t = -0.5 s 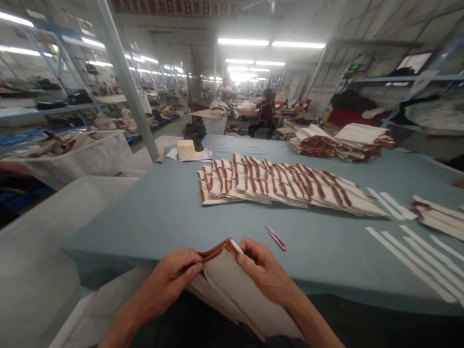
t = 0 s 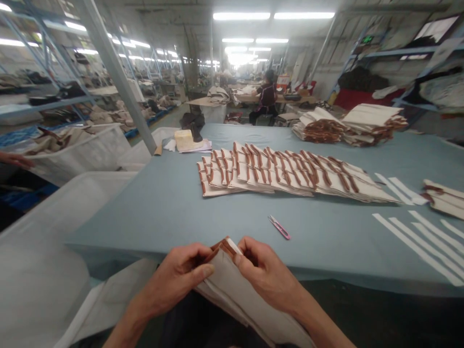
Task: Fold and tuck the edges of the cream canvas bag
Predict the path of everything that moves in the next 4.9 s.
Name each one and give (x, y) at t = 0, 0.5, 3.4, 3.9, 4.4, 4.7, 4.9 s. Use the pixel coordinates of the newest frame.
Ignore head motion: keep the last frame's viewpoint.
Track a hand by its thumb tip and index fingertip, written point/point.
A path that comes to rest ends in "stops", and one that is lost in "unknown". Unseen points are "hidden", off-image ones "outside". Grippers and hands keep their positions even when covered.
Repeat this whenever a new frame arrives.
cream canvas bag with brown lining: (236, 290) (230, 294) (245, 233) (210, 251) (222, 278) stops
white fabric strip: (416, 247) (416, 247) (410, 196) (376, 144) (203, 172) (188, 187) (199, 190)
left hand: (213, 267)/(215, 268) (226, 265)/(223, 275) (254, 222)/(242, 226) (244, 223)/(240, 227) (226, 238)/(225, 249) (220, 234)/(220, 249) (221, 234)/(221, 251)
right hand: (233, 255)/(243, 266) (232, 271)/(236, 278) (376, 210)/(373, 214) (293, 216)/(293, 221) (241, 234)/(236, 238) (231, 240)/(227, 244) (232, 245)/(234, 242)

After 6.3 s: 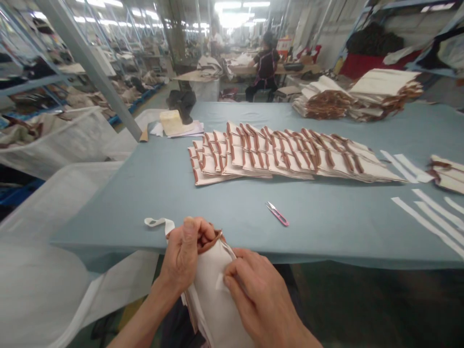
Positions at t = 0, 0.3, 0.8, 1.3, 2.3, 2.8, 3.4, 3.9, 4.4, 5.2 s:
cream canvas bag with brown lining: (212, 295) (211, 268) (224, 263) (247, 283) (213, 307) (223, 287) (218, 288) (214, 296) (211, 289) (211, 278)
white fabric strip: (221, 282) (239, 270) (257, 263) (278, 267) (218, 338) (251, 299) (234, 273) (233, 270) (226, 264) (224, 261)
left hand: (192, 219)/(212, 248) (179, 203)/(204, 235) (191, 207)/(208, 233) (173, 216)/(202, 242) (214, 282)/(207, 300) (214, 272)/(221, 288) (215, 270)/(226, 284) (216, 269)/(230, 274) (206, 263)/(212, 271) (212, 263)/(216, 267)
right hand: (231, 277)/(228, 287) (243, 259)/(246, 276) (257, 253)/(262, 268) (278, 258)/(284, 272) (224, 324)/(227, 336) (250, 281)/(254, 305) (227, 261)/(229, 275) (226, 257)/(228, 269) (220, 248)/(222, 261) (220, 249)/(220, 260)

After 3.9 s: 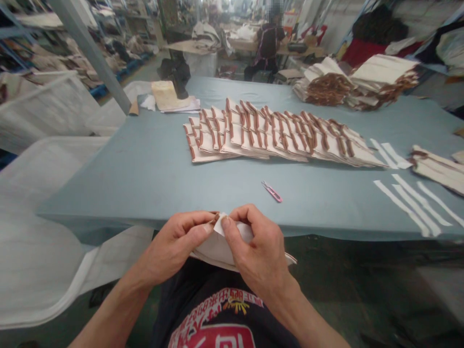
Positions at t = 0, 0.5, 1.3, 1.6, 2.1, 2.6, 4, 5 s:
cream canvas bag with brown lining: (216, 249) (212, 245) (213, 236) (211, 235) (212, 241) (202, 254) (199, 228) (239, 242)
white fabric strip: (233, 228) (227, 224) (225, 222) (223, 223) (215, 233) (220, 242) (215, 223) (230, 247)
left hand: (218, 227)/(230, 234) (208, 222)/(212, 231) (213, 223)/(216, 228) (212, 223)/(217, 232) (207, 224)/(216, 234) (199, 213)/(199, 223) (211, 186)/(214, 201) (223, 212)/(227, 219)
right hand: (227, 217)/(229, 229) (221, 210)/(223, 222) (220, 211)/(220, 221) (221, 212)/(220, 222) (216, 212)/(223, 224) (211, 208)/(218, 215) (261, 222)/(262, 223) (244, 186)/(253, 218)

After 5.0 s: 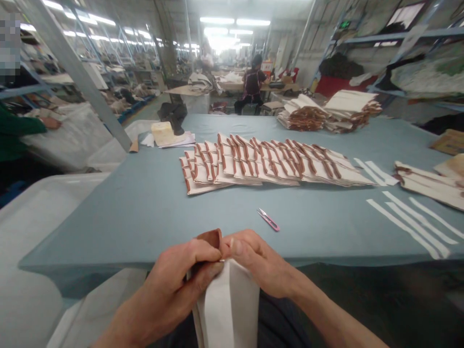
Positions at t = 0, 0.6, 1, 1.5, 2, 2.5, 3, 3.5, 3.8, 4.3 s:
cream canvas bag with brown lining: (228, 300) (239, 314) (221, 326) (220, 325) (220, 314) (223, 328) (228, 326) (229, 324) (226, 322) (212, 302)
white fabric strip: (219, 307) (238, 326) (242, 338) (240, 338) (260, 321) (260, 324) (264, 329) (264, 333) (268, 333) (243, 311)
left hand: (214, 261)/(218, 269) (225, 256)/(214, 290) (226, 279)/(230, 296) (223, 272)/(215, 293) (211, 240)/(209, 282) (217, 258)/(190, 276) (213, 277)/(196, 296) (201, 295)/(192, 319) (192, 297)/(174, 324) (189, 299)/(173, 315)
right hand: (227, 243)/(243, 267) (229, 267)/(259, 279) (234, 277)/(255, 289) (220, 280)/(253, 281) (247, 252)/(267, 267) (246, 256)/(265, 271) (251, 258)/(268, 275) (247, 259)/(266, 276) (253, 261)/(267, 280) (225, 266)/(217, 269)

